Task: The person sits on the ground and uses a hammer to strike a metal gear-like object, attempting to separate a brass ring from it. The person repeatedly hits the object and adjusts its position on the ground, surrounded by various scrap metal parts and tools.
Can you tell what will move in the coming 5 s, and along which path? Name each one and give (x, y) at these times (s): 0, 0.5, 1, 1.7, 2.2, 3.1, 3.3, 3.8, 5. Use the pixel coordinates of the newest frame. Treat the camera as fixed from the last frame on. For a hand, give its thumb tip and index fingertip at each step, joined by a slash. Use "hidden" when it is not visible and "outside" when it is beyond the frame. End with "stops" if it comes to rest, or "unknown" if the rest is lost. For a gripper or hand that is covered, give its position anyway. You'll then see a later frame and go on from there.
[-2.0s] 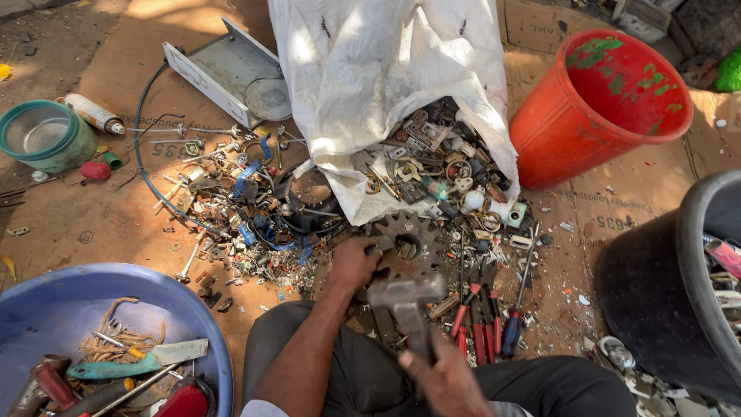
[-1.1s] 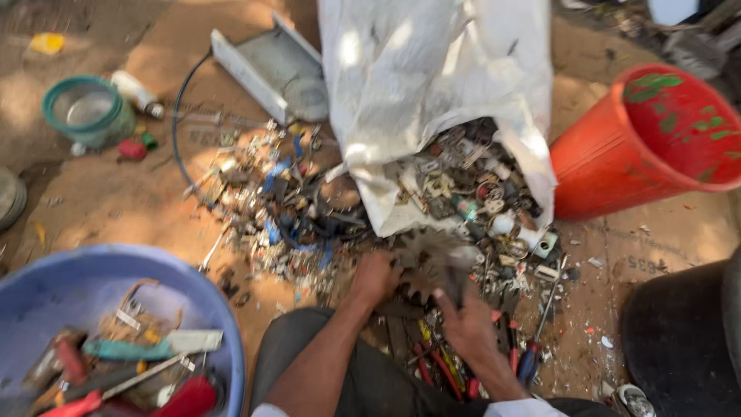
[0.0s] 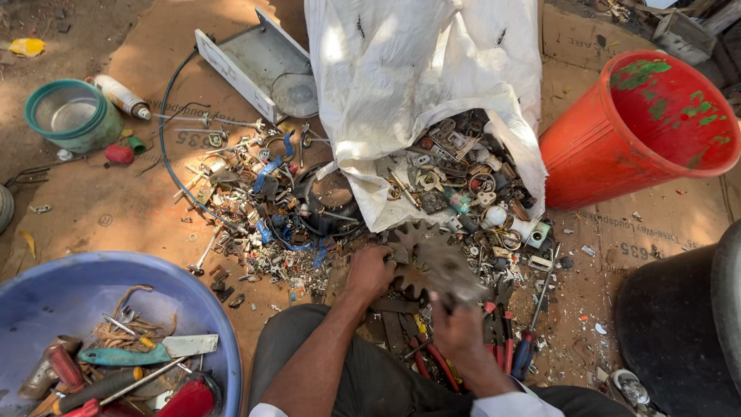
steel hammer with dark handle: (449, 287) (458, 274) (454, 286) (424, 274) (438, 283) (449, 298) (447, 303) (452, 297) (452, 297)
small dark metal fitting: (391, 257) (390, 256) (390, 258) (390, 256) (390, 255) (391, 249) (406, 268) (425, 295) (397, 307)
left hand: (391, 264)/(389, 251) (391, 264)/(391, 256) (390, 268)/(389, 264) (390, 262)/(384, 245) (377, 265)/(389, 244) (381, 255)/(393, 241) (398, 269)/(409, 262) (415, 304)/(425, 294) (387, 313)/(390, 302)
right hand: (432, 291)/(433, 290) (441, 289)/(449, 279) (435, 296)/(441, 289) (422, 288)/(433, 283) (428, 291)/(426, 294) (444, 287)/(451, 280) (418, 283)/(421, 267) (422, 299)/(419, 279) (473, 340)/(442, 336)

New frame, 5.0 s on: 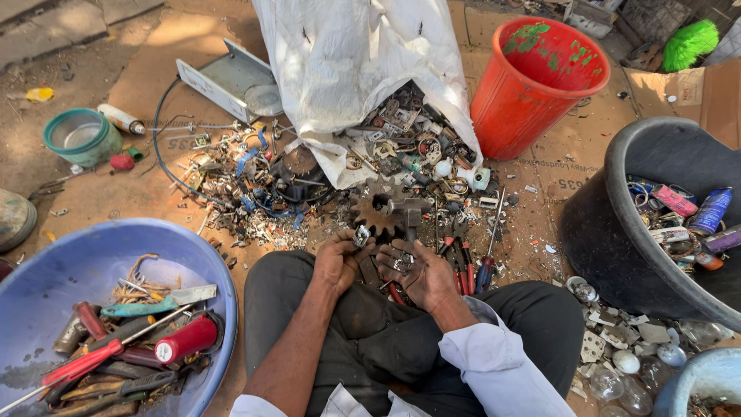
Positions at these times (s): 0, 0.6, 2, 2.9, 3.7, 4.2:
left hand: (354, 243)/(355, 233) (356, 236)/(355, 228) (336, 213)/(340, 209) (338, 208)/(332, 200) (340, 210)/(341, 208) (349, 215)/(351, 215)
right hand: (419, 239)/(395, 243) (420, 235)/(397, 241) (403, 228)/(400, 220) (403, 179)/(402, 165) (395, 178)/(395, 171) (365, 165)/(365, 163)

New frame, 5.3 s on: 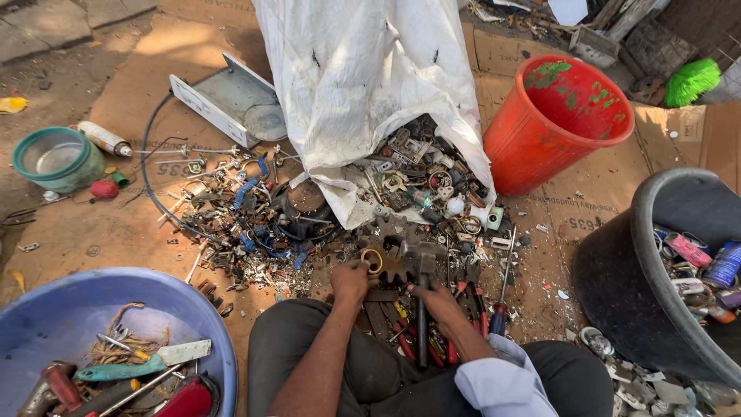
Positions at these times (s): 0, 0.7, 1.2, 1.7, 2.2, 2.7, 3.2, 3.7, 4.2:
steel hammer with dark handle: (423, 283) (537, 318) (440, 260) (409, 264) (404, 266) (486, 261) (419, 263) (392, 272) (443, 298)
small brass ring: (370, 261) (373, 257) (376, 256) (375, 249) (378, 253) (381, 257) (386, 261) (389, 261) (393, 261)
left hand: (367, 261)/(366, 259) (365, 262)/(363, 262) (366, 261)/(365, 262) (367, 261)/(363, 257) (365, 257)/(362, 256) (372, 264)/(367, 254) (360, 263)/(359, 254) (346, 259)/(340, 253) (384, 262)/(385, 242)
right hand: (409, 287)/(415, 285) (468, 298)/(452, 284) (425, 273)/(425, 267) (405, 281)/(415, 290) (402, 279)/(413, 286) (451, 273)/(444, 273) (414, 274)/(418, 289) (392, 282)/(407, 290) (441, 300)/(434, 316)

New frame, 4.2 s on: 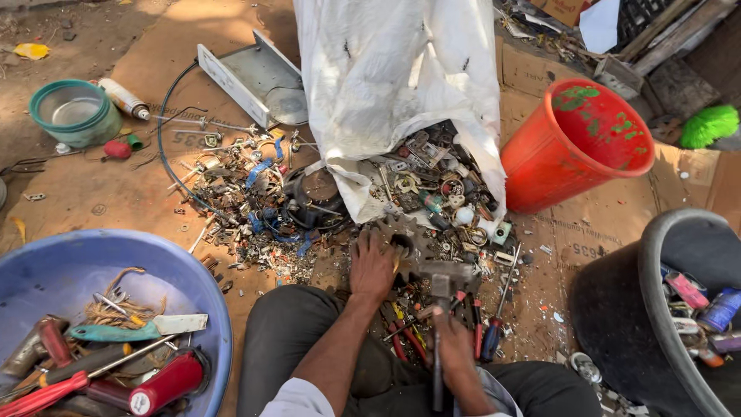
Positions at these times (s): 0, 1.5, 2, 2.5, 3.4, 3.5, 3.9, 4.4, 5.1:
steel hammer with dark handle: (441, 306) (496, 281) (430, 259) (418, 281) (417, 298) stops
small brass ring: (396, 262) (375, 247) (375, 243) (372, 237) (527, 280) hidden hidden hidden hidden
left hand: (387, 262)/(391, 241) (366, 252)/(365, 253) (365, 247)/(363, 251) (366, 239)/(365, 242) (382, 258)/(382, 257) (385, 255)/(384, 255) (389, 257)/(386, 259) (384, 252)/(385, 255) (396, 258)/(394, 263)
right hand: (439, 307)/(430, 322) (450, 284)/(439, 288) (420, 283)/(429, 285) (416, 294)/(417, 307) (526, 288)/(517, 294) (576, 285)/(569, 284) (492, 247)/(494, 245) (477, 218)/(484, 208) (424, 272)/(426, 274)

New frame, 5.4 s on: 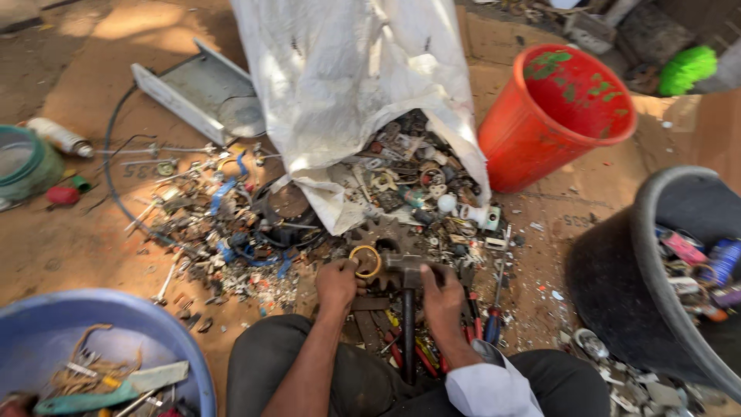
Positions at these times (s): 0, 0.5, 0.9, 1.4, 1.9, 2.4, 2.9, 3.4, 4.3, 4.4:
steel hammer with dark handle: (410, 301) (420, 281) (396, 271) (387, 273) (415, 278) (450, 299) (494, 324) (481, 281) (393, 271) (397, 282)
right hand: (424, 272)/(426, 269) (409, 290)/(411, 306) (391, 286)/(406, 286) (387, 283)/(398, 269) (403, 284)/(410, 290) (402, 289)/(405, 284) (423, 308)/(419, 293) (443, 302)/(434, 292) (391, 297)/(401, 306) (396, 294)/(408, 299)

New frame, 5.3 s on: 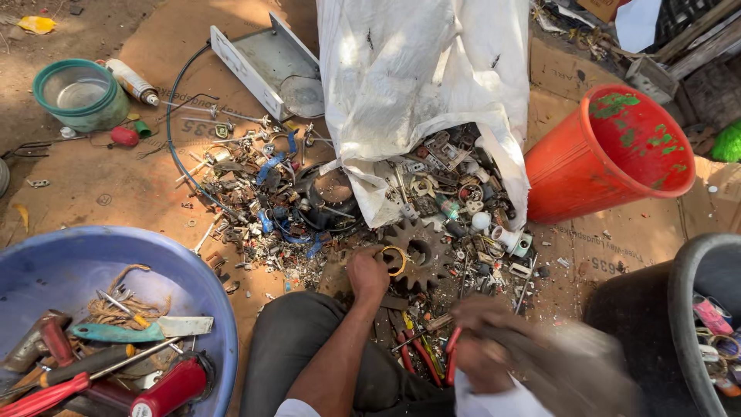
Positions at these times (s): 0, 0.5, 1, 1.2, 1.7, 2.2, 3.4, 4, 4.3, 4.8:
steel hammer with dark handle: (544, 361) (459, 278) (424, 287) (485, 332) (448, 293) (433, 278) (430, 289) (427, 272) stops
large brass ring: (393, 261) (387, 258) (389, 265) (390, 268) (392, 270) (390, 270) (390, 270) (411, 292) (411, 288) (421, 280)
left hand: (378, 253)/(379, 246) (379, 266)/(366, 249) (381, 261)/(378, 248) (376, 266)/(374, 254) (382, 263)/(384, 251) (378, 267)/(366, 258) (380, 264)/(381, 252) (406, 277)/(410, 271) (407, 276)/(409, 270) (415, 274)/(417, 279)
right hand: (460, 321)/(452, 305) (447, 304)/(449, 293) (425, 307)/(434, 319) (471, 348)/(466, 323) (451, 319)/(453, 304) (428, 299)/(429, 313) (432, 298)/(436, 301) (435, 289)/(424, 295) (435, 282)/(425, 282) (432, 284)/(427, 285)

